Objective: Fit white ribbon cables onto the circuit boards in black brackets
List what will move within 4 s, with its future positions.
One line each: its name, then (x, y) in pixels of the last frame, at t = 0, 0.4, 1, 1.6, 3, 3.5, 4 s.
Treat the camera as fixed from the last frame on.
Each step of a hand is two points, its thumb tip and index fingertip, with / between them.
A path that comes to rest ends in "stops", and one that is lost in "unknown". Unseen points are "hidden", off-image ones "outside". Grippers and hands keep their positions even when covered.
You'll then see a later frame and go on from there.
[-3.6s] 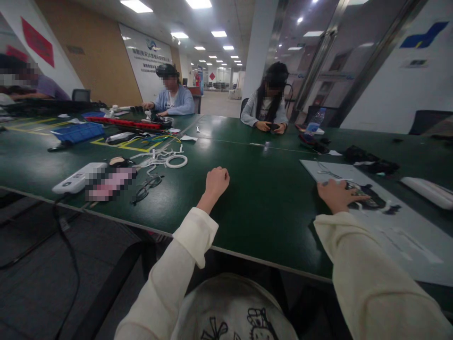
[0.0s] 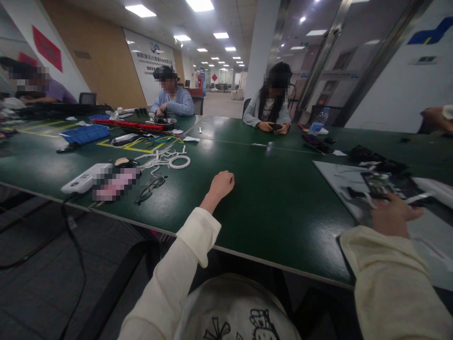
circuit board in black bracket: hidden hidden (258, 180) (249, 187) (239, 190) (239, 190) (245, 189)
white ribbon strip: hidden hidden (364, 182) (364, 182) hidden (310, 151) (212, 186)
white ribbon strip: hidden hidden (276, 198) (268, 203) (259, 202) stops
left hand: (233, 180)/(233, 184) (231, 177)/(233, 180) (235, 166)/(236, 170) (241, 172)/(236, 172) (228, 175)/(229, 176) stops

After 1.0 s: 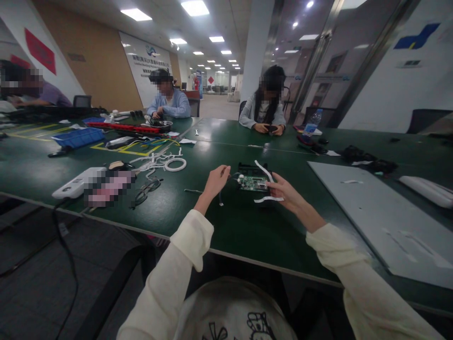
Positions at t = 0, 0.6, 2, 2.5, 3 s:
circuit board in black bracket: (253, 181) (245, 188) (235, 192) (235, 192) (241, 191)
white ribbon strip: (353, 182) (353, 182) hidden (302, 152) (206, 189)
white ribbon strip: (269, 199) (262, 204) (252, 204) stops
left hand: (230, 168)/(231, 172) (236, 174)/(232, 174) (224, 177)/(224, 178) stops
right hand: (265, 184)/(265, 173) (257, 189)/(255, 178) unknown

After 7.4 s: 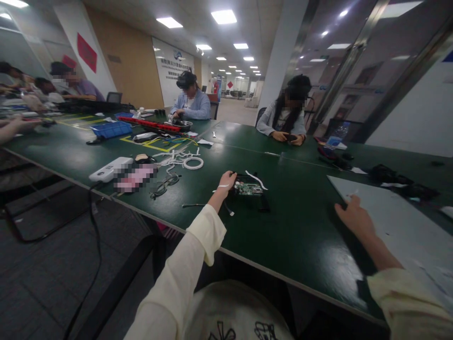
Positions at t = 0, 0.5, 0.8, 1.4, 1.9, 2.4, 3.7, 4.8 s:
circuit board in black bracket: (248, 189) (247, 182) (240, 173) (254, 182) (268, 196) (268, 196) (266, 194) (270, 193)
flat gray display panel: (400, 236) (362, 229) (328, 222) (301, 220) (295, 212) (287, 206) stops
white ribbon strip: (222, 187) (220, 185) (215, 182) (224, 179) (241, 191) (233, 193) (234, 197) (241, 199)
white ribbon strip: (353, 195) (310, 199) (282, 210) (258, 229) (255, 230) (256, 229) (253, 223) (272, 196)
left hand: (238, 173)/(238, 176) (234, 169)/(235, 171) (227, 164)/(227, 164) (243, 167)/(243, 168) (257, 181)/(257, 182) (262, 198)/(261, 184) (259, 200)/(257, 185) (266, 193)/(264, 183)
right hand: (335, 203)/(351, 199) (302, 206)/(306, 196) (281, 226)/(277, 209) (270, 260)/(255, 234) (270, 263)/(255, 237) (270, 261)/(255, 236) (262, 249)/(251, 229) (276, 220)/(268, 203)

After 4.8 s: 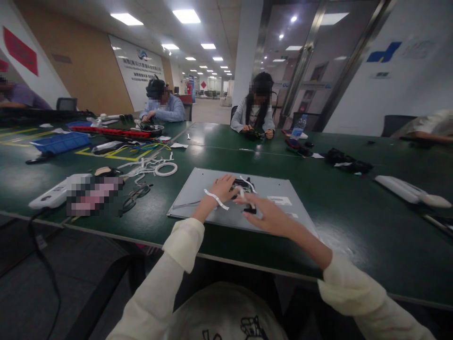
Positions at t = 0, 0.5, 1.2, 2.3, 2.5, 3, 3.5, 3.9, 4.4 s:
white ribbon strip: (216, 198) (236, 195) (238, 195) (239, 192) (236, 193) (225, 192) (231, 212) stops
white ribbon strip: (240, 192) (267, 175) (265, 174) (262, 174) (263, 176) (253, 183) (256, 200) stops
left hand: (238, 189)/(237, 178) (249, 183)/(248, 183) (248, 184)/(248, 184) (250, 185)/(248, 183) (250, 182)/(247, 176) (261, 187)/(252, 196) (251, 198)/(248, 203) (249, 197)/(246, 202) (249, 202)/(244, 205)
right hand: (245, 214)/(237, 199) (260, 190)/(263, 176) (260, 189)/(262, 173) (260, 185)/(259, 176) (262, 182)/(259, 179) (258, 193)/(254, 197) (259, 199)/(263, 208) (258, 197)/(261, 204) (258, 200)/(263, 204)

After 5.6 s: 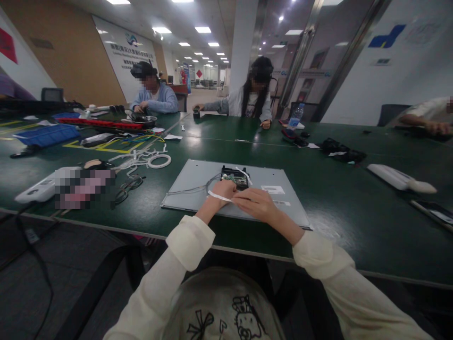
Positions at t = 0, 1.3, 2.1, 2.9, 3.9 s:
circuit board in black bracket: (236, 178) (236, 178) (236, 178) (236, 178) (296, 175)
flat gray display panel: (236, 192) (236, 192) (236, 192) (236, 192) (310, 192)
white ribbon strip: (221, 197) (205, 180) (205, 182) (203, 182) (276, 165)
white ribbon strip: hidden (253, 194) (253, 194) (253, 194) (297, 186)
left hand: (236, 193)/(233, 196) (202, 189)/(205, 186) (201, 187)/(207, 181) (202, 184)/(200, 173) (199, 182)/(200, 176)
right hand: (238, 205)/(232, 203) (213, 185)/(209, 182) (209, 191)/(208, 192) (206, 212)/(202, 202) (256, 171)/(259, 166)

